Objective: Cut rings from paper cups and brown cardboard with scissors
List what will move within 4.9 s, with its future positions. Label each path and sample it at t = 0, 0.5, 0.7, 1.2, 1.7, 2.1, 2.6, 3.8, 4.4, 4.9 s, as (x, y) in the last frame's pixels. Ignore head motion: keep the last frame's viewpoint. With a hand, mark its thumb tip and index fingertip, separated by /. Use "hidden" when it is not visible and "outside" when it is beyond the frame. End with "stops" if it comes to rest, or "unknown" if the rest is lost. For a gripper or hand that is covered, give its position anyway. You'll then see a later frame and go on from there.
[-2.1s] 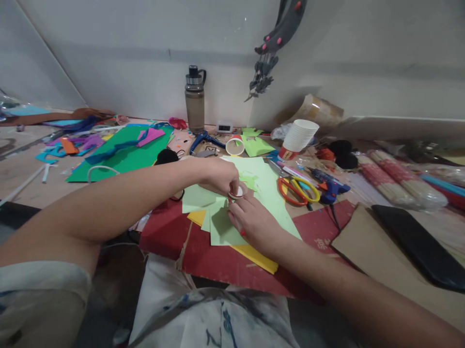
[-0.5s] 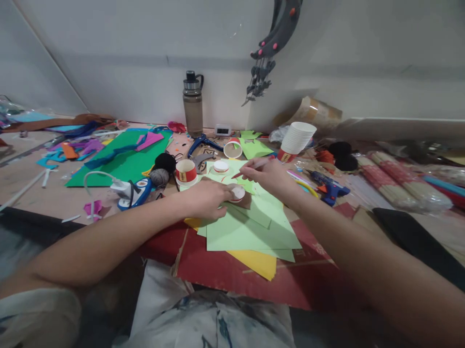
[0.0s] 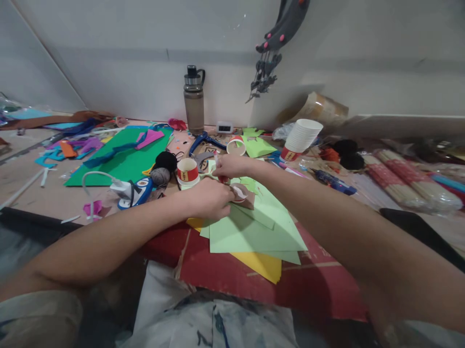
white paper cup base with red rim: (238, 193) (238, 193) (239, 194) (240, 193) (241, 191) (242, 163) (252, 173) hidden hidden hidden
red pen: (222, 176) (222, 175) (224, 176) (235, 168) (284, 153) (294, 156) (288, 154) (254, 179) stops
left hand: (228, 205)/(226, 204) (227, 204)/(226, 204) (228, 204)/(233, 203) (226, 203)/(235, 202) (235, 199)/(237, 198) (242, 170)/(241, 169) (247, 167)/(249, 163) (224, 200)/(230, 189) stops
right hand: (214, 175)/(222, 182) (216, 178)/(225, 182) (217, 175)/(225, 181) (227, 168)/(235, 177) (266, 145)/(260, 152) (284, 152)/(278, 148) (277, 157)/(272, 157) (240, 188)/(244, 192) (236, 189)/(240, 193) (236, 188)/(239, 192)

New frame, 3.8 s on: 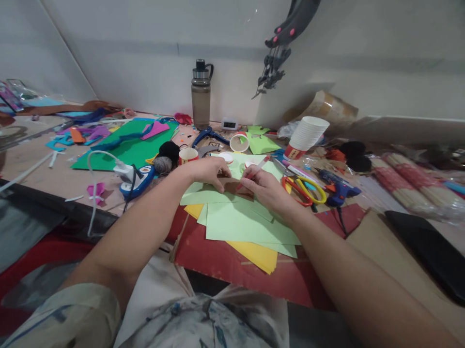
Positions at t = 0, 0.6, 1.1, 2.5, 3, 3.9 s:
right hand: (240, 179)/(244, 183) (236, 180)/(240, 185) (236, 179)/(239, 184) (233, 178)/(236, 182) (233, 179)/(237, 183) (242, 169)/(246, 171)

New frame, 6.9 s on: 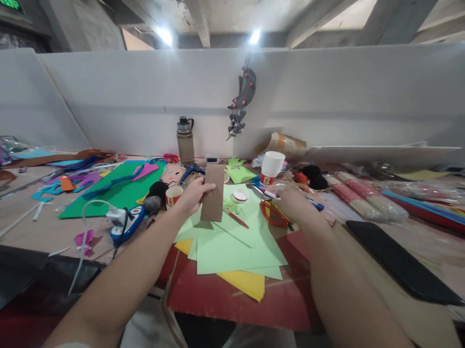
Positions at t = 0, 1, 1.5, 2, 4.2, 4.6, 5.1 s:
scissors with red and yellow handles: (270, 206) (263, 183) (236, 200) (236, 201) (236, 202) (236, 202) hidden
left hand: (219, 185)/(215, 181) (212, 176)/(210, 175) (215, 174)/(211, 171) (218, 177)/(216, 173) (217, 178)/(219, 177) (218, 180)/(220, 180) (216, 180)/(219, 181)
right hand: (273, 198)/(273, 197) (255, 192)/(254, 173) (226, 202)/(225, 197) (226, 202)/(223, 198) (227, 204)/(228, 205) (227, 204)/(228, 206) unknown

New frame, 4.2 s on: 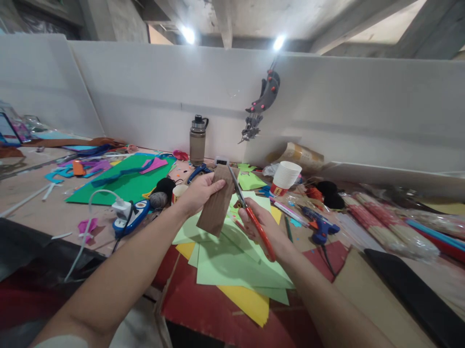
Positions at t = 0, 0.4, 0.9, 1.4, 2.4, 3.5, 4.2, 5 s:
brown cardboard strip: (217, 200) (217, 202) (215, 201) (215, 202) (212, 202) (213, 200) (256, 159) (231, 171)
scissors with red and yellow handles: (248, 211) (249, 211) hidden hidden hidden (255, 211) (284, 198) (260, 204)
left hand: (230, 182)/(231, 180) (232, 184)/(232, 184) (229, 184)/(231, 185) (230, 186)/(232, 186) (229, 188)/(229, 189) (228, 192)/(228, 193) (239, 173)/(233, 179) (246, 172)/(238, 174)

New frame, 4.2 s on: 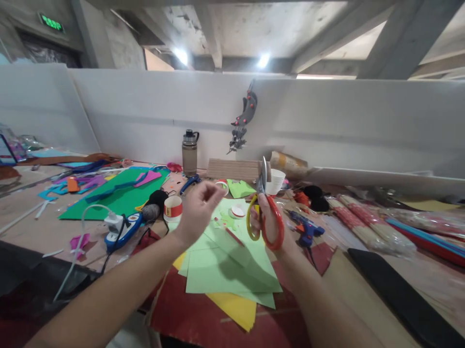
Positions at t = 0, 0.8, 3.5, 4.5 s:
brown cardboard strip: (238, 170) (217, 182) (211, 173) (216, 174)
scissors with red and yellow handles: (264, 205) (245, 211) stops
left hand: (221, 184)/(218, 189) (230, 182)/(224, 184) (227, 184)/(225, 177) (228, 188)/(229, 183)
right hand: (257, 194)/(250, 202) (234, 207)/(236, 214) (229, 211)/(233, 218) (231, 208)/(232, 214)

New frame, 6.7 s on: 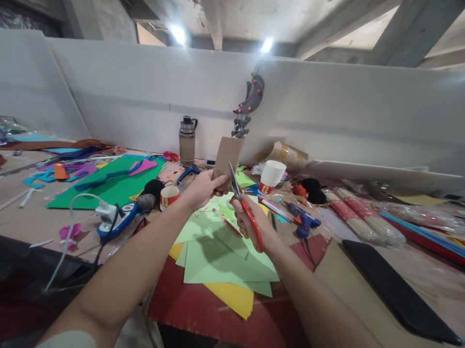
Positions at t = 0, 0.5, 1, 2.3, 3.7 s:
brown cardboard strip: (227, 163) (229, 165) (229, 164) (240, 166) (241, 167)

